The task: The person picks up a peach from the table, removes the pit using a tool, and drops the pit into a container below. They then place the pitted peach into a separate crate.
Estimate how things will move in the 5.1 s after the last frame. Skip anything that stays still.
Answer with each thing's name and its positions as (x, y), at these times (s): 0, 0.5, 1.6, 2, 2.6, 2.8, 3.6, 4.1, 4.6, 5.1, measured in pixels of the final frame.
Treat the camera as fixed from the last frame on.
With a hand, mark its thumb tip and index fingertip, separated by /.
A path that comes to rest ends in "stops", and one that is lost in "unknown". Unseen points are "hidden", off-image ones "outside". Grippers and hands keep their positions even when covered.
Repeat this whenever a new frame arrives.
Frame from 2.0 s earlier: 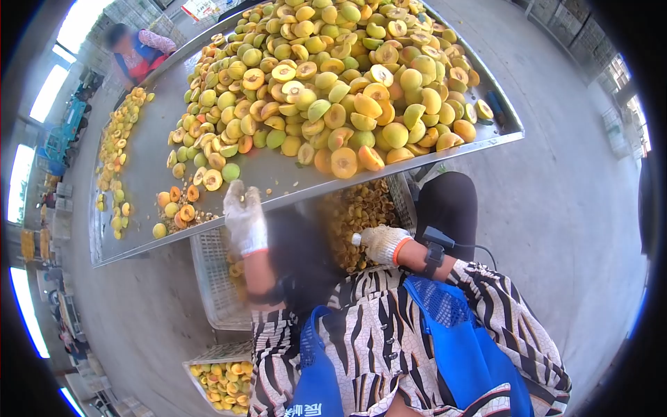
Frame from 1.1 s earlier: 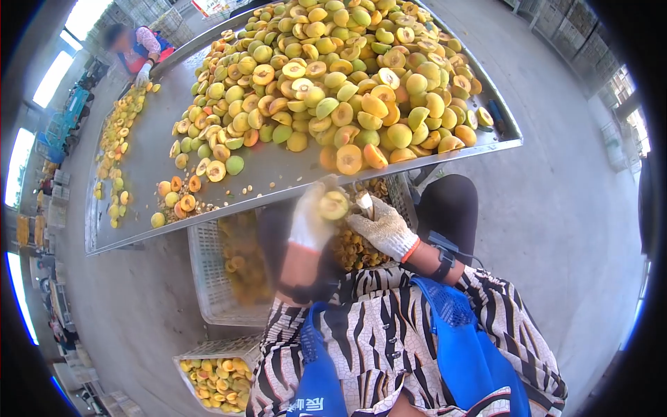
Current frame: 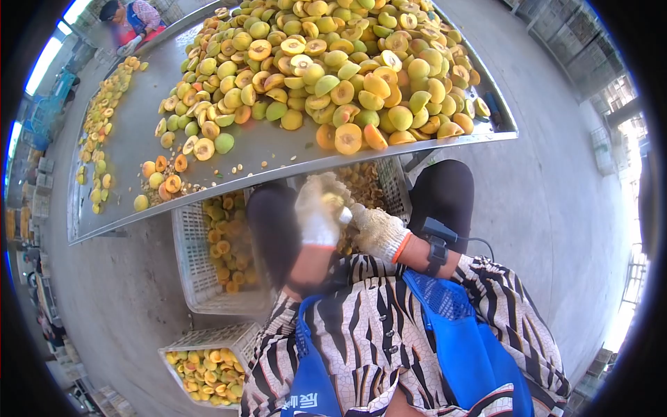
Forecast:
metal pitting tool: (345, 215) (348, 218) (362, 202) (375, 198) (378, 190) (357, 193) (349, 212) (350, 216) (358, 225) (361, 201)
yellow-orange peach half: (348, 139) (348, 139) (348, 139) (352, 137) (330, 166) (331, 180) (338, 194) (341, 198) (337, 210) hidden
left hand: (314, 177)/(329, 179) (320, 177)/(338, 183) (220, 186)/(209, 181) (354, 137)/(335, 115) (318, 157)/(326, 148) (316, 166)/(329, 158) (315, 170)/(338, 175) (333, 179)/(347, 182) (331, 196)/(337, 191) (290, 149)/(272, 138)
right hand: (351, 232)/(351, 218) (351, 237)/(348, 228) (370, 214)/(372, 208) (375, 213)/(381, 208) (372, 202)/(381, 196) (353, 207)/(363, 199) (349, 228)/(344, 221) (348, 238)/(350, 242) (362, 232)/(367, 249) (359, 222)/(357, 220)

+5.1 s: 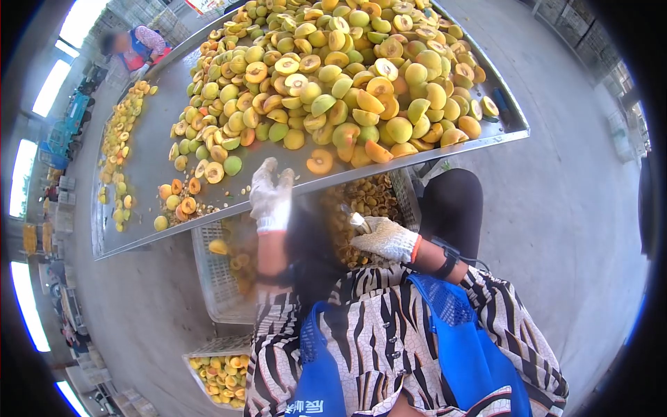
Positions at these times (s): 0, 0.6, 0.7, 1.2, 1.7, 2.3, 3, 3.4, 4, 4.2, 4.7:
metal pitting tool: (357, 221) (361, 207) (351, 209) (348, 225) (359, 231) (399, 249) (378, 241) (378, 235) (404, 243) (407, 233) (372, 234)
orange peach half: (319, 162) (316, 182) (320, 192) (332, 213) (348, 214) (376, 222) (368, 233) (246, 239) hidden hidden hidden
left hand: (288, 172)/(271, 162) (297, 173)/(311, 167) (300, 178)/(312, 170) (312, 192)/(334, 195) (326, 193)/(348, 200) (362, 193)/(381, 210) (352, 205)/(377, 216) (218, 235)/(226, 226) (306, 136)/(291, 139) (304, 139)/(284, 137) (306, 163)/(292, 152)
right hand: (355, 242)/(355, 239) (351, 223)/(358, 212) (344, 224)/(355, 214) (351, 243)/(354, 221) (361, 249)/(358, 240) (399, 275)/(403, 277) (378, 246)/(381, 264) (382, 254)/(378, 250) (397, 261)/(397, 256) (397, 251)/(399, 247) (365, 253)/(362, 246)

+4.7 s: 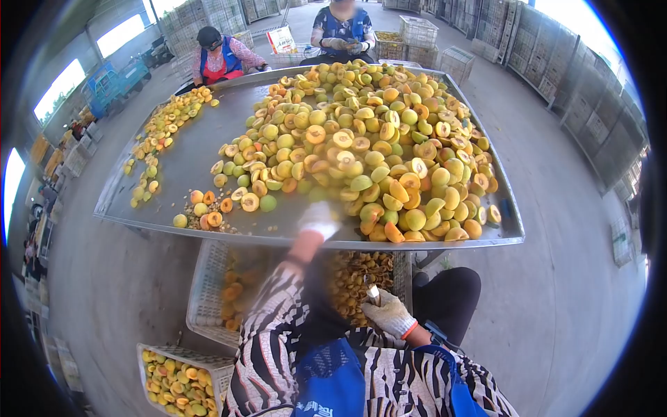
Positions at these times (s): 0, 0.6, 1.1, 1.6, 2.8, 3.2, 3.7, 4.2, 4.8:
metal pitting tool: (373, 293) (362, 263) (347, 270) (351, 281) (361, 274) (364, 272) (331, 285) (348, 269) (358, 287)
yellow peach half: hidden (330, 239) (336, 257) (344, 266) hidden hidden hidden hidden hidden
green peach half: (318, 193) (318, 193) (318, 193) (318, 193) (318, 193) (320, 187) (310, 213) (335, 256) (350, 276)
left hand: (336, 224)/(326, 211) (312, 218)/(329, 222) (327, 239)/(336, 238) (333, 243)/(348, 251) (262, 226)/(251, 217) (331, 203)/(322, 185) (301, 205)/(307, 201) (324, 237)/(337, 239) (344, 259)/(354, 262)
right hand: (364, 306)/(362, 301) (352, 273)/(360, 265) (341, 281)/(348, 275) (345, 292)/(347, 292) (354, 289)/(354, 284) (356, 282)/(359, 283) (344, 294)/(344, 293) (349, 281)/(351, 274) (361, 298)/(365, 290)

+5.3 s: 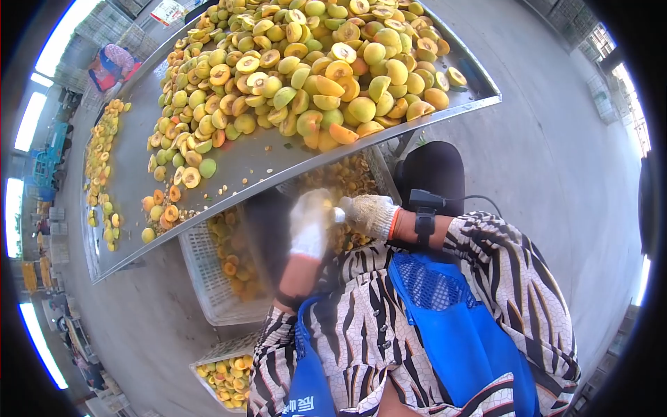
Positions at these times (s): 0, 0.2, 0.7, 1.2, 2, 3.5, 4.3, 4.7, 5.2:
metal pitting tool: (339, 215) (334, 217) (334, 216) (325, 219) (335, 205) (328, 219) (330, 204) (338, 194) (349, 191)
green peach half: (326, 207) (321, 206) (323, 209) (316, 206) (269, 209) (316, 205) (286, 208) hidden hidden
pale yellow peach half: hidden hidden hidden hidden (264, 120) (264, 120) (264, 120) (264, 120) (276, 115)
left hand: (317, 194)/(325, 194) (313, 192)/(319, 192) (314, 197)/(323, 198) (302, 189)/(316, 191) (237, 201)/(258, 192) (294, 185)/(319, 189) (257, 194)/(283, 189) (224, 199)/(211, 194) (287, 109)/(266, 112)
right hand: (348, 227)/(348, 214) (344, 227)/(341, 219) (348, 228)/(343, 218) (332, 242)/(325, 236) (333, 225)/(335, 228) (341, 252)/(339, 246) (331, 226)/(335, 224) (333, 219)/(338, 217) (344, 214)/(344, 214)

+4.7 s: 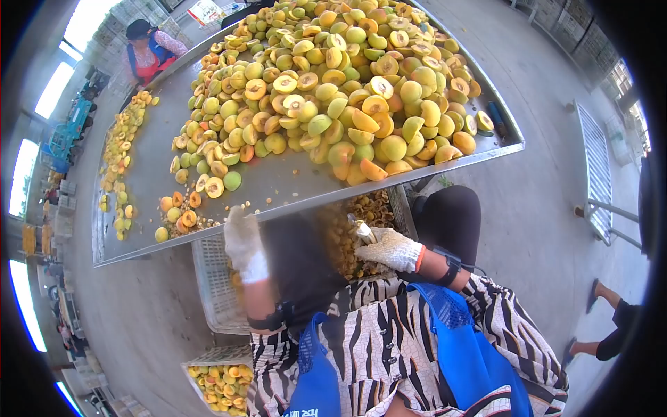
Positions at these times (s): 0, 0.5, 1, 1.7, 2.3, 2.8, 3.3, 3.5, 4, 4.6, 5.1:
metal pitting tool: (364, 230) (374, 228) (373, 233) (337, 236) (357, 244) (352, 250) (348, 253) (348, 251) (358, 237) (371, 235) (373, 234)
pale yellow peach half: (296, 143) (309, 141) (293, 182) (321, 229) (343, 234) (338, 239) (335, 242) (333, 238) (272, 235) hidden hidden
yellow-green peach half: hidden hidden (315, 160) (315, 160) (315, 160) (315, 160) (315, 160) (315, 160) (315, 160) (305, 166) (297, 172)
left hand: (249, 218)/(237, 210) (321, 138)/(299, 137) (280, 178)/(293, 171) (292, 207)/(320, 207) (322, 209)/(346, 215) (315, 207)/(342, 217) (323, 216)/(341, 223) (318, 214)/(339, 219) (246, 219)/(261, 215) (318, 159)/(292, 139) (296, 163)/(301, 160)
right hand: (356, 254)/(360, 252) (366, 250)/(366, 249) (366, 254)/(364, 246) (344, 253)/(351, 246) (357, 258)/(358, 249) (350, 267)/(350, 264) (347, 272)/(350, 267) (345, 272)/(348, 272) (357, 249)/(363, 242) (373, 245)/(375, 240) (374, 247)/(376, 240)

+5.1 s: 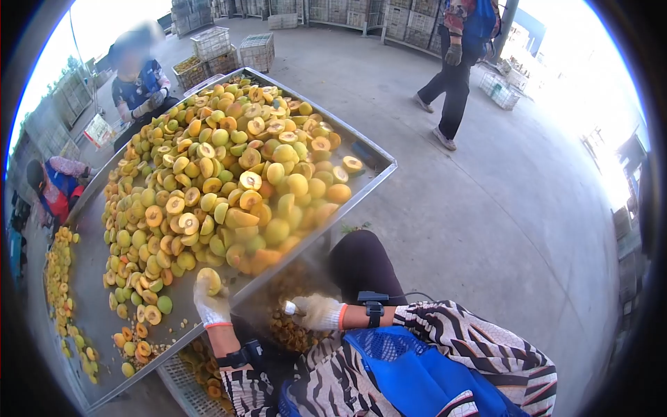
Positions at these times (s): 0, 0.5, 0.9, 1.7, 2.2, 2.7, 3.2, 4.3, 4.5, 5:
metal pitting tool: (291, 308) (261, 313) (266, 319) (289, 319) (281, 321) (280, 320) (276, 323) (281, 326) (279, 320) (271, 329)
yellow-green peach half: (208, 281) (238, 315) (253, 316) (272, 314) (265, 314) (264, 313) (261, 316) (265, 316) (255, 317) hidden
left hand: (205, 275)/(208, 270) (210, 306)/(226, 298) (224, 306)/(243, 299) (247, 303)/(267, 302) (241, 302)/(259, 301) (240, 305)/(255, 300) (242, 304)/(255, 303) (248, 308)/(255, 305) (232, 312)/(243, 308) (234, 333)/(227, 316)
right hand: (296, 318)/(297, 311) (266, 327)/(268, 315) (276, 330)/(280, 321) (297, 327)/(295, 320) (289, 337)/(284, 336) (284, 336)/(283, 333) (284, 338)/(282, 337) (293, 335)/(289, 327) (289, 329)/(287, 321) (282, 350)/(287, 349)

